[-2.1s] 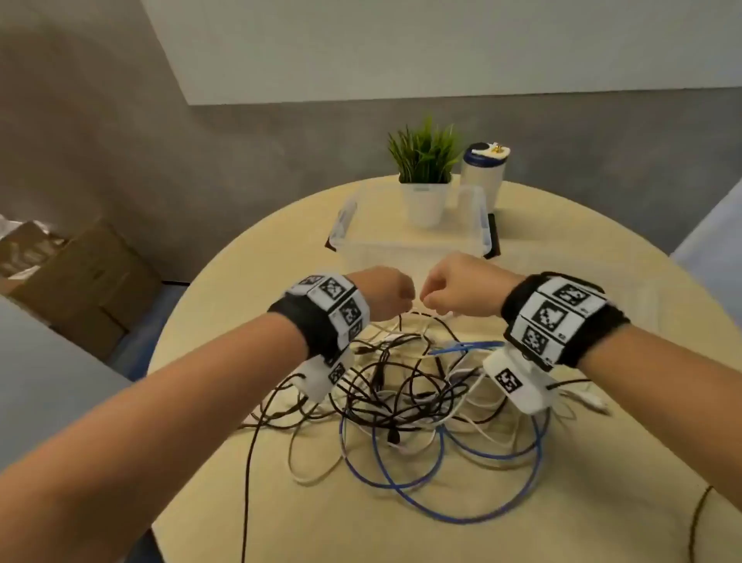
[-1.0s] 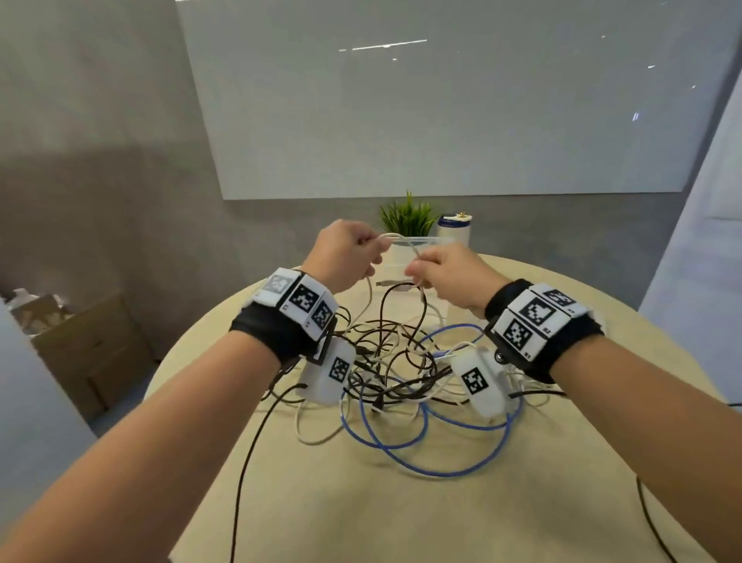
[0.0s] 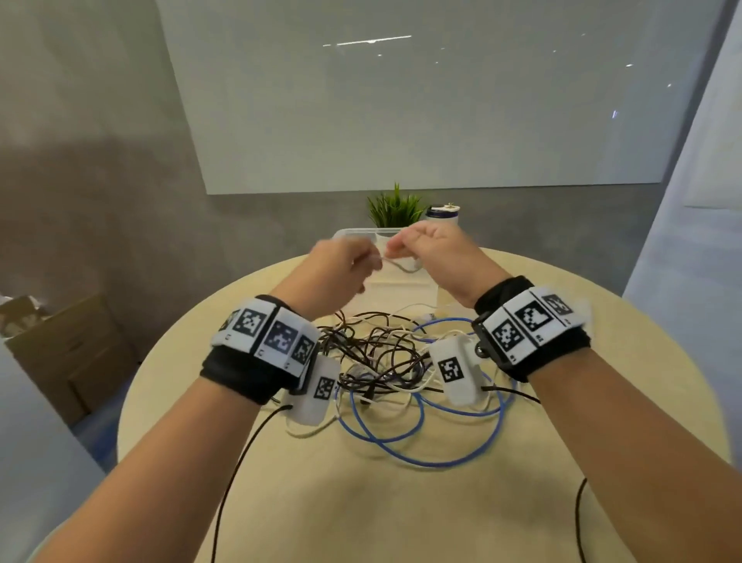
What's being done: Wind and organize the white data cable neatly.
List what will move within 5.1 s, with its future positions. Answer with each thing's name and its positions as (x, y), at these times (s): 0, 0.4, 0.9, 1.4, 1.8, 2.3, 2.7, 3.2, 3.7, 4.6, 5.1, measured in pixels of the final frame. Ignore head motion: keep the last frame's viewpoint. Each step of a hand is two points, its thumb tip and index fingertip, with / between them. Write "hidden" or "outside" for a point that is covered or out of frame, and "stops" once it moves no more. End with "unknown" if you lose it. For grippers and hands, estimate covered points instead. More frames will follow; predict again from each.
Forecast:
white USB data cable: (397, 260) (384, 223) (417, 219) (389, 273) (415, 278) (423, 270) (388, 284) (459, 240) (471, 243) (387, 292) (438, 272)
tangle of black, blue and white cables: (392, 371) (392, 371) (392, 371) (392, 371) (392, 371) (398, 364) (394, 360) (401, 365) (399, 368) (387, 358) (397, 357)
left hand: (373, 254)/(378, 266) (397, 185)/(382, 201) (401, 266)/(401, 281) (388, 258)/(389, 265) (373, 317)/(373, 325) (381, 320)/(385, 327) (369, 276)/(370, 264) (374, 356)/(379, 354) (371, 335)/(368, 342) (376, 287)/(381, 288) (377, 334)/(382, 333)
right hand: (401, 229)/(387, 247) (405, 181)/(403, 213) (429, 184)/(411, 188) (387, 253)/(390, 276) (426, 244)/(417, 261) (420, 250)/(412, 260) (383, 283)/(386, 303) (480, 226)/(479, 237) (497, 213)/(484, 222) (368, 310)/(368, 309) (409, 274)/(405, 274)

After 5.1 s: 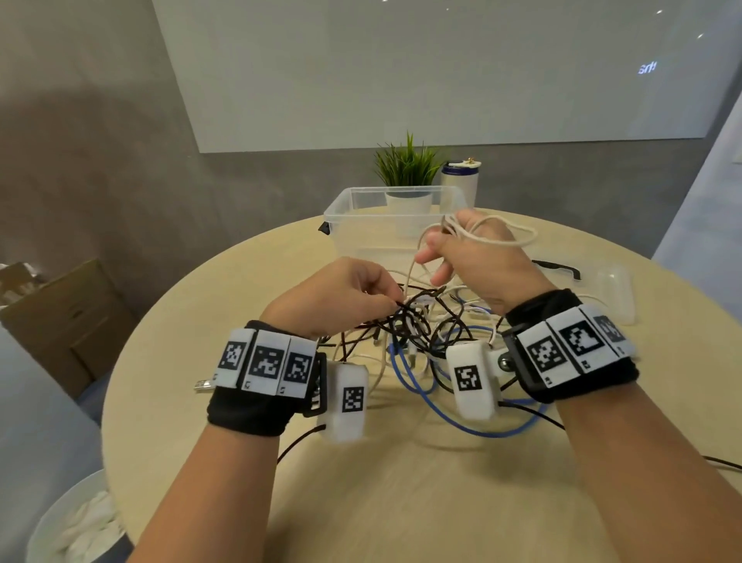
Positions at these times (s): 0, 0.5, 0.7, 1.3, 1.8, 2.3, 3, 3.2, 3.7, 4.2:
white USB data cable: (466, 232) (478, 225) (467, 222) (478, 221) (460, 230) (419, 246) (420, 244) (414, 245) (417, 265) (401, 263)
tangle of black, blue and white cables: (420, 333) (420, 325) (420, 327) (420, 344) (408, 345) stops
left hand: (392, 305)/(399, 305) (389, 315)/(398, 307) (402, 283)/(400, 289) (417, 326)/(427, 322) (405, 251)/(396, 247) (357, 238)/(357, 242) (411, 257)/(394, 217) (411, 251)/(399, 199) (399, 241)/(398, 262) (397, 230)/(399, 250)
right hand: (431, 235)/(426, 235) (452, 210)/(449, 217) (430, 213)/(428, 221) (447, 219)/(443, 217) (431, 239)/(429, 243) (424, 236)/(420, 245) (419, 224)/(407, 239) (419, 221)/(403, 238) (413, 235)/(390, 270) (412, 222)/(417, 259)

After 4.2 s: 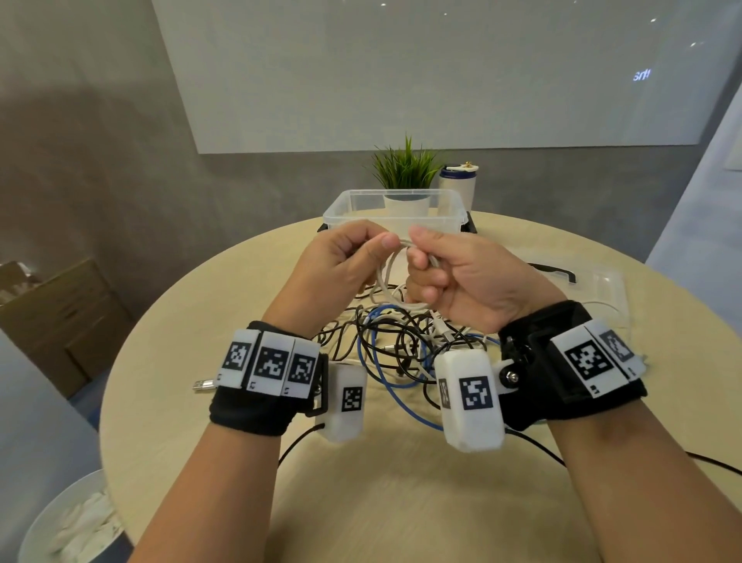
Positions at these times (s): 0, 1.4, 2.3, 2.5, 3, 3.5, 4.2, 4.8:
white USB data cable: (400, 265) (415, 242) (410, 254) (417, 265) (417, 240) (409, 231) (432, 228) (441, 226)
left hand: (397, 232)/(398, 252) (379, 230)/(391, 228) (392, 246)/(403, 262) (396, 253)/(410, 272) (392, 261)/(408, 269) (438, 263)/(417, 277) (405, 256)/(402, 269) (365, 242)/(375, 249)
right hand: (411, 224)/(416, 260) (446, 207)/(437, 228) (423, 235)/(391, 248) (423, 230)/(393, 262) (464, 194)/(462, 228) (451, 196)/(439, 230) (468, 201)/(464, 221) (470, 199)/(465, 224)

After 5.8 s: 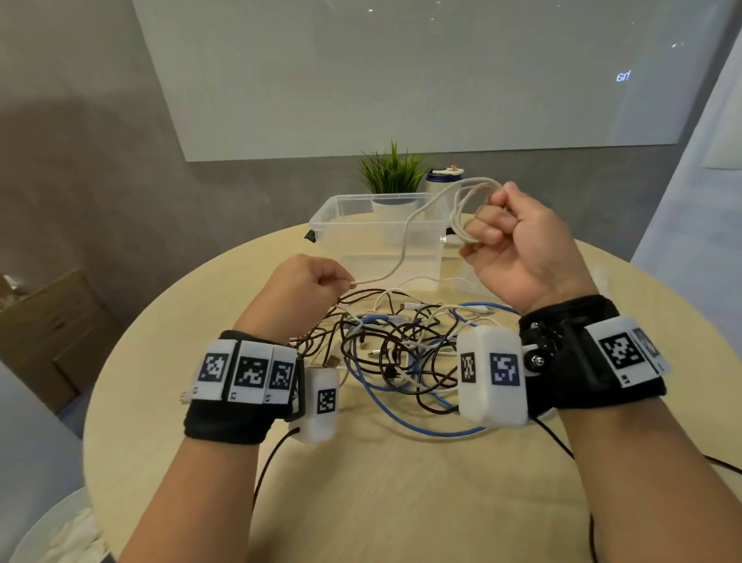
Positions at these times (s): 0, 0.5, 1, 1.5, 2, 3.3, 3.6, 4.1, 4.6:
white USB data cable: (461, 207) (475, 222) (405, 245) (453, 209) (443, 212) (383, 257) (395, 255) (409, 255) (398, 257)
left hand: (347, 280)/(360, 287) (382, 272)/(380, 268) (326, 206)/(327, 205) (375, 257)/(384, 266) (405, 288)/(421, 285) (374, 239)/(390, 250) (369, 240)/(384, 258) (366, 275)/(370, 274) (359, 249)/(358, 252)
right hand: (506, 186)/(501, 200) (481, 191)/(462, 194) (398, 243)/(397, 265) (479, 174)/(462, 195) (425, 221)/(418, 246) (392, 240)/(380, 248) (404, 235)/(396, 251) (415, 232)/(408, 248) (405, 239)/(396, 256)

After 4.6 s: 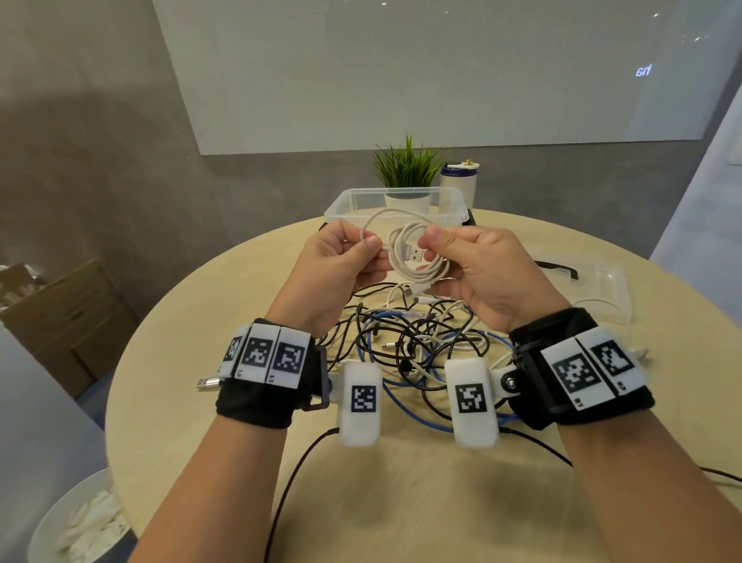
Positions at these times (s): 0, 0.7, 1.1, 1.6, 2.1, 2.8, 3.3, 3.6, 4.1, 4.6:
white USB data cable: (415, 248) (406, 253) (422, 243) (438, 243) (424, 247) (426, 245) (425, 258) (415, 269) (408, 265) (400, 256)
left hand: (376, 240)/(375, 243) (419, 258)/(422, 268) (422, 288)/(399, 271) (399, 288)/(385, 291) (374, 234)/(364, 238) (401, 282)/(423, 257) (404, 252)/(422, 257) (405, 251)/(416, 261) (417, 248)/(422, 259) (383, 224)/(386, 252)
right hand: (423, 230)/(413, 247) (414, 234)/(403, 246) (429, 221)/(422, 223) (444, 221)/(436, 214) (433, 225)/(424, 238) (434, 220)/(426, 234) (426, 237)/(415, 243) (417, 251)/(417, 251) (418, 265)/(409, 253) (411, 281)/(418, 246)

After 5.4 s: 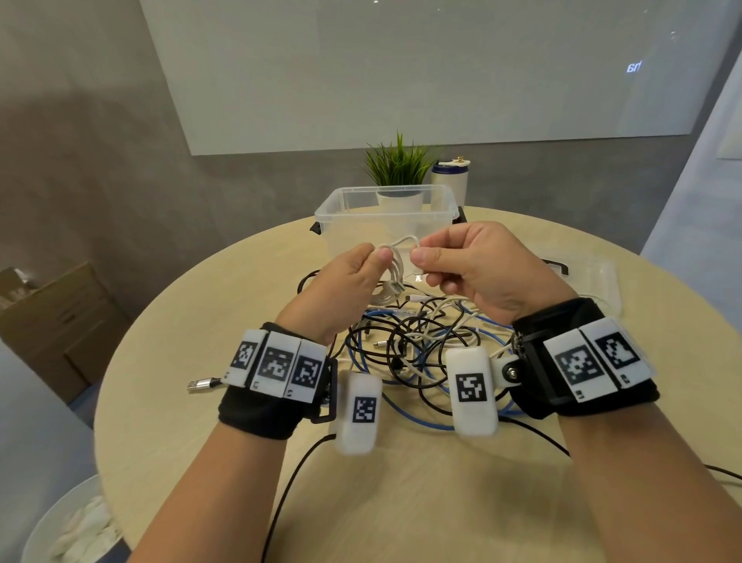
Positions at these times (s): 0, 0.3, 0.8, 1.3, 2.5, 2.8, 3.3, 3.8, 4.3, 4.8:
white USB data cable: (392, 269) (402, 266) (401, 267) (403, 266) (393, 259) (391, 258) (394, 256) (397, 265) (403, 261) (405, 261)
left hand: (392, 244)/(396, 273) (395, 236)/(405, 271) (395, 234)/(414, 257) (399, 234)/(421, 255) (390, 233)/(400, 252) (388, 233)/(392, 254) (411, 264)/(399, 253) (407, 272)/(408, 272) (422, 290)/(415, 267) (402, 244)/(403, 250)
right hand: (409, 257)/(413, 253) (407, 261)/(418, 254) (404, 258)/(412, 252) (405, 266)/(424, 250) (405, 252)/(399, 241) (416, 240)/(412, 239) (410, 248)/(422, 232) (404, 251)/(411, 234) (407, 245)/(418, 234) (408, 249)/(411, 228)

